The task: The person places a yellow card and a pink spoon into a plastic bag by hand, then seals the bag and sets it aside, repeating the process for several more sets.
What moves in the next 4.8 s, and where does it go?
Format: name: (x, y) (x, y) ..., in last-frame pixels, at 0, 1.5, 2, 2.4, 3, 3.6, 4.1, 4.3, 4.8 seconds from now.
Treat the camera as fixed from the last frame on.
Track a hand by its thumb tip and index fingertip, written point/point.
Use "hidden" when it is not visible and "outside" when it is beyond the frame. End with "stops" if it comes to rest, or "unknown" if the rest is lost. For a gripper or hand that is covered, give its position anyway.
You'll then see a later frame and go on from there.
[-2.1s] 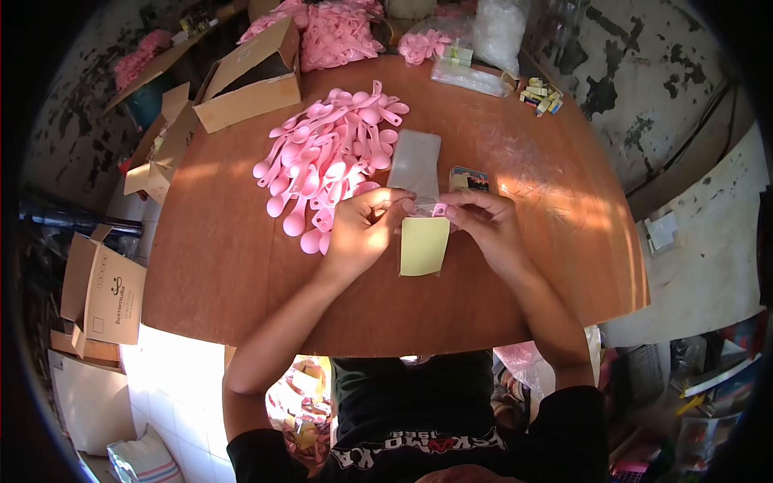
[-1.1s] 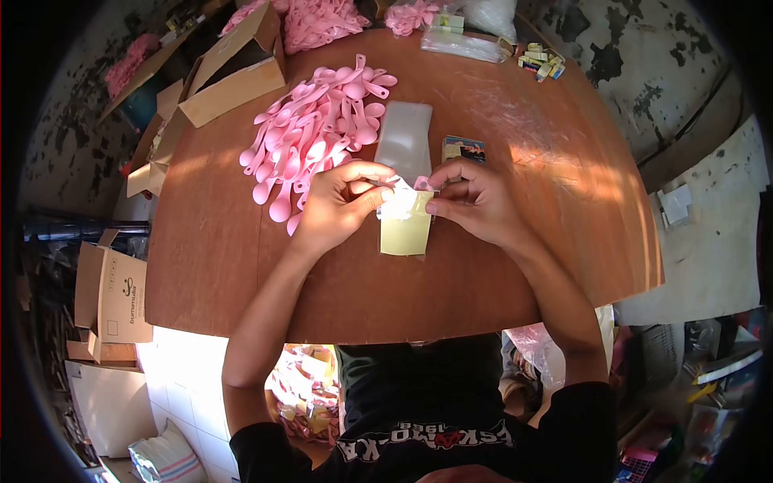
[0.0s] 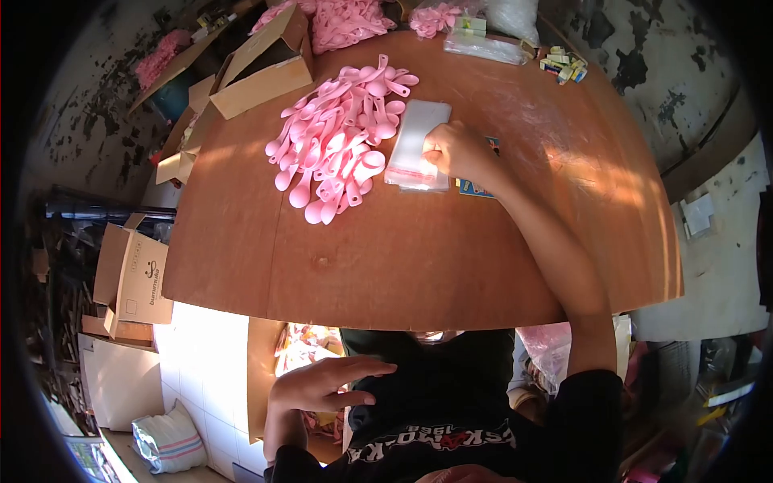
clear plastic bag: (419, 145) (404, 230) (376, 253) (380, 260) (385, 257) (382, 248) (384, 268) (391, 277) (407, 236)
yellow card with printed front: (478, 179) (478, 179) (478, 179) (478, 179) (478, 179) (477, 154) (416, 200) (410, 228) (403, 225)
left hand: (376, 404)/(395, 368) (422, 249)/(421, 193) (380, 259)/(371, 248) (386, 259)/(377, 248) (382, 252)/(375, 229) (391, 217)/(390, 191) (399, 241)/(404, 228) (413, 243)/(419, 231) (422, 241)/(427, 201)
right hand: (428, 159)/(429, 152) (423, 246)/(424, 240) (482, 479)/(474, 457) outside (472, 315)/(458, 300) (500, 163)/(500, 152) (454, 182)/(450, 171) (439, 207)/(438, 197) (428, 256)/(411, 248)

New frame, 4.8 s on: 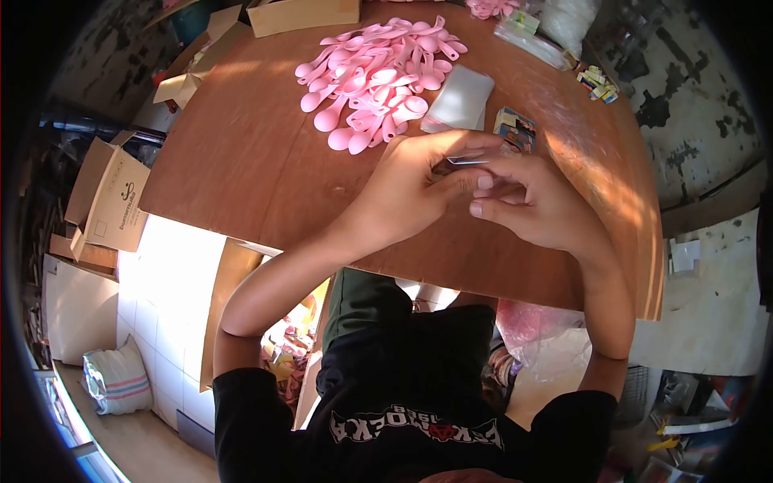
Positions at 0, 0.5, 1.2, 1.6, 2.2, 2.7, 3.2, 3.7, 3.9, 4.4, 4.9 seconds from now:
clear plastic bag: (465, 173) (390, 205) (381, 203) (377, 204) (408, 199) (440, 211) (461, 208) (553, 152) (507, 162) (477, 219) (493, 222)
yellow card with printed front: (466, 159) (381, 247) (370, 247) (369, 247) (396, 246) (422, 256) (447, 254) (528, 178) (510, 205) (465, 262) (462, 255)
pink plastic spoon: hidden hidden (444, 110) (450, 117) (500, 98) (487, 164) (479, 177) (564, 160) (515, 176) (472, 233) (478, 251)
left hand: (483, 180)/(495, 144) (398, 223)/(391, 183) (382, 224)/(376, 186) (382, 222)/(372, 187) (414, 215)/(404, 173) (444, 233)/(441, 187) (438, 192)/(454, 181) (438, 201)/(440, 156) (464, 202)/(452, 142) (477, 197)/(483, 187) (478, 225)/(492, 207)
right hand: (480, 199)/(463, 187) (419, 158)/(404, 150) (467, 99)/(456, 88) (464, 112)/(447, 101) (549, 85)/(537, 84) (516, 130)/(502, 137) (485, 150)/(499, 134) (561, 149)/(570, 139) (520, 169)/(523, 157) (501, 199)/(498, 178) (522, 202)/(527, 195)

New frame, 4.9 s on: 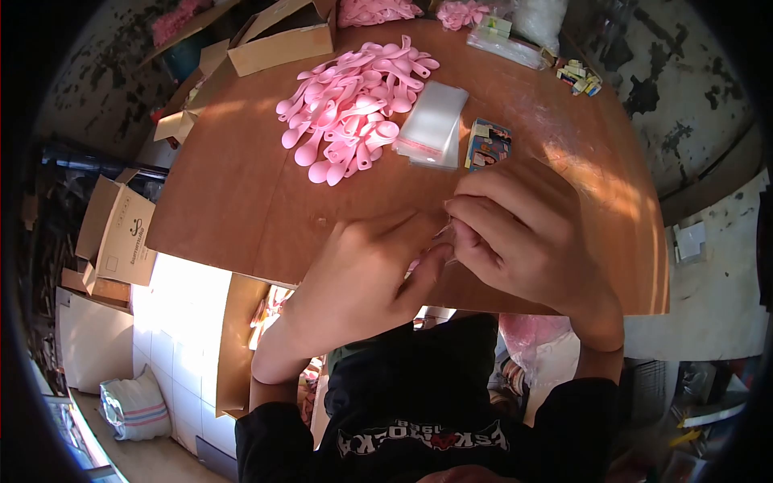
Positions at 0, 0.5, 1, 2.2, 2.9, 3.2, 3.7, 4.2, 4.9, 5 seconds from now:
clear plastic bag: (442, 242) (448, 262) (411, 232) (444, 215) (426, 220) (421, 230) (416, 234) (410, 232) hidden hidden
yellow card with printed front: (411, 277) (403, 270) (394, 263) (439, 244) (422, 240) (419, 241) (414, 245) (408, 244) hidden hidden
pink plastic spoon: (426, 272) (432, 289) (405, 249) (459, 207) (441, 206) (437, 206) (433, 210) (430, 211) hidden hidden
left hand: (430, 245)/(442, 226) (419, 267)/(436, 255) (381, 213)/(392, 193) (441, 241)/(436, 194) (397, 194)/(399, 186) (393, 192)/(401, 180) (387, 198)/(400, 188) (392, 209)/(389, 174) (253, 434)/(268, 406) outside/(246, 472)
right hand: (472, 217)/(471, 211) (482, 234)/(482, 225) (565, 131)/(563, 121) (468, 185)/(466, 162) (453, 195)/(445, 186) (456, 201)/(449, 197) (458, 206)/(445, 206) (439, 228)/(441, 213) (430, 249)/(422, 220) (433, 245)/(426, 221)

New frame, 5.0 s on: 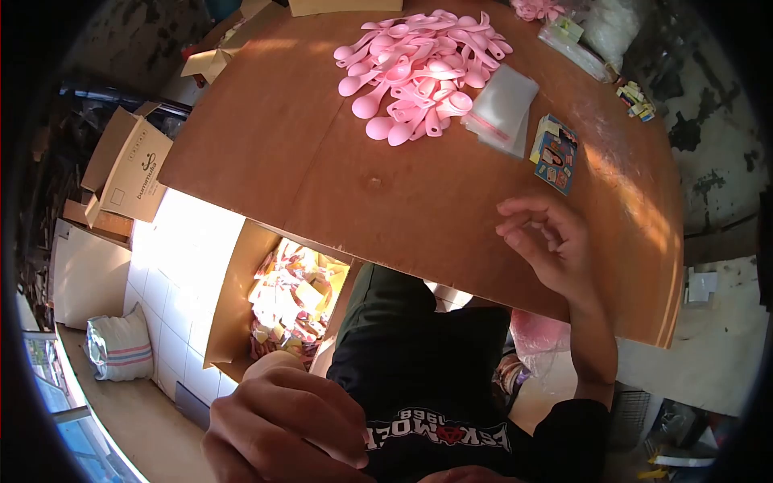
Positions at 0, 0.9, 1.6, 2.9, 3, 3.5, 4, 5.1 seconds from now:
clear plastic bag: (501, 105) (501, 108) (500, 106) (488, 171) (493, 151) (492, 161) (492, 173) (474, 206)
yellow card with printed front: (553, 153) hidden hidden (557, 150) (557, 147) (583, 134) (545, 150) (450, 257)
left hand: outside outside (465, 183)/(468, 163) (503, 167)/(506, 158) (516, 139)/(517, 118) (512, 149)/(515, 125) (529, 167)/(544, 132) (479, 231)/(484, 177)
right hand: (509, 237)/(506, 209) (519, 135)/(517, 126) (506, 121)/(509, 121) (559, 189)/(563, 167) (562, 186)/(566, 167) (638, 145)/(634, 129) (591, 148)/(591, 133) (532, 154)/(514, 143)

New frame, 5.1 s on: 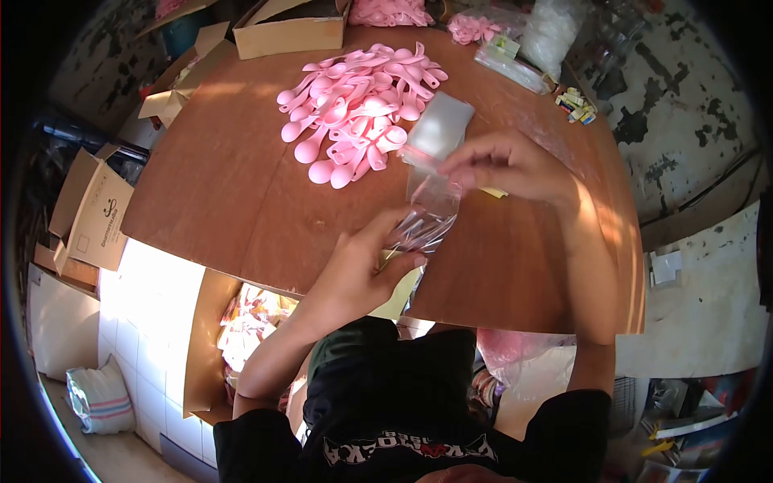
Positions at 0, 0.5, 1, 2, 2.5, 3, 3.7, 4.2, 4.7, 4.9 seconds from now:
clear plastic bag: (417, 235) (348, 229) (417, 239) (437, 247) (437, 264) (460, 273) (470, 277) (484, 256) (494, 201) (478, 214)
yellow card with printed front: (396, 287) (339, 273) (405, 281) (418, 291) (417, 302) (437, 314) (453, 319) (474, 297) (466, 253) (461, 233)
pink plastic spoon: hidden (417, 70) (496, 153) (470, 201) (437, 238) (462, 246) (459, 263) (486, 233) (496, 206) (492, 227)
left hand: (418, 260)/(417, 209) (359, 239)/(344, 188) (425, 255)/(420, 202) (446, 264)/(442, 207) (436, 244)/(448, 223) (457, 249)/(458, 219) (457, 276)/(462, 237) (487, 246)/(479, 200) (482, 252)/(464, 160) (482, 243)/(484, 171)
right hand: (460, 181)/(443, 173) (434, 72)/(430, 59) (559, 130)/(560, 111) (507, 164)/(506, 143) (454, 219)/(449, 210) (475, 230)/(475, 213) (634, 189)/(630, 186) (536, 201)/(534, 147) (520, 181)/(526, 132) (521, 176)/(522, 122)

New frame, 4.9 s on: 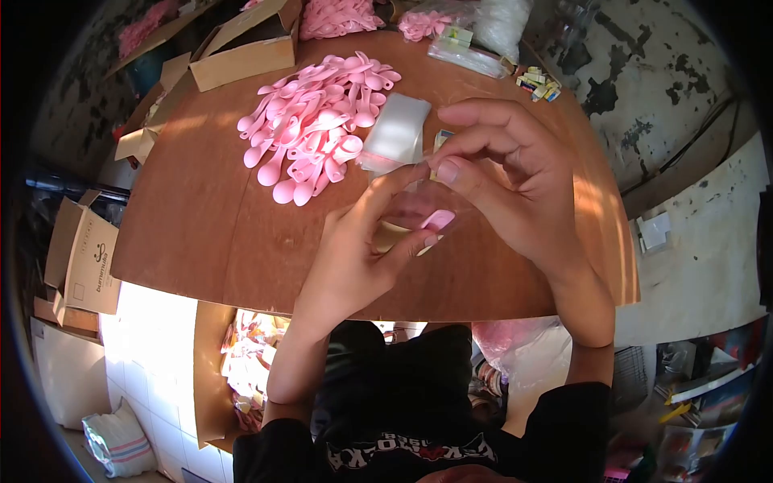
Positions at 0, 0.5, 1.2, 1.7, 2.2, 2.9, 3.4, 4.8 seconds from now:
clear plastic bag: (419, 211) (398, 240) (390, 264) (388, 263) (381, 277) hidden hidden hidden
yellow card with printed front: (405, 233) (398, 262) (388, 280) (386, 277) (380, 293) hidden hidden hidden
pink plastic spoon: (436, 222) (413, 223) (403, 238) (400, 239) (393, 259) hidden hidden hidden
clear plastic bag: (389, 193) (389, 193) (389, 193) (389, 193) (389, 193) (390, 197) (392, 191) (384, 309)
left hand: (435, 239)/(425, 167) (410, 230)/(394, 183) (363, 229)/(369, 215) (354, 237)/(365, 227) (368, 281)/(356, 253) (281, 366)/(280, 357) (377, 269)/(380, 241) (396, 331)/(410, 309)
right hand: (450, 166)/(443, 111) (425, 209)/(413, 202) (421, 230)/(411, 222) (428, 234)/(413, 233) (410, 268)/(412, 254) (402, 205)/(410, 203) (411, 197)/(413, 200) (424, 334)/(422, 324)

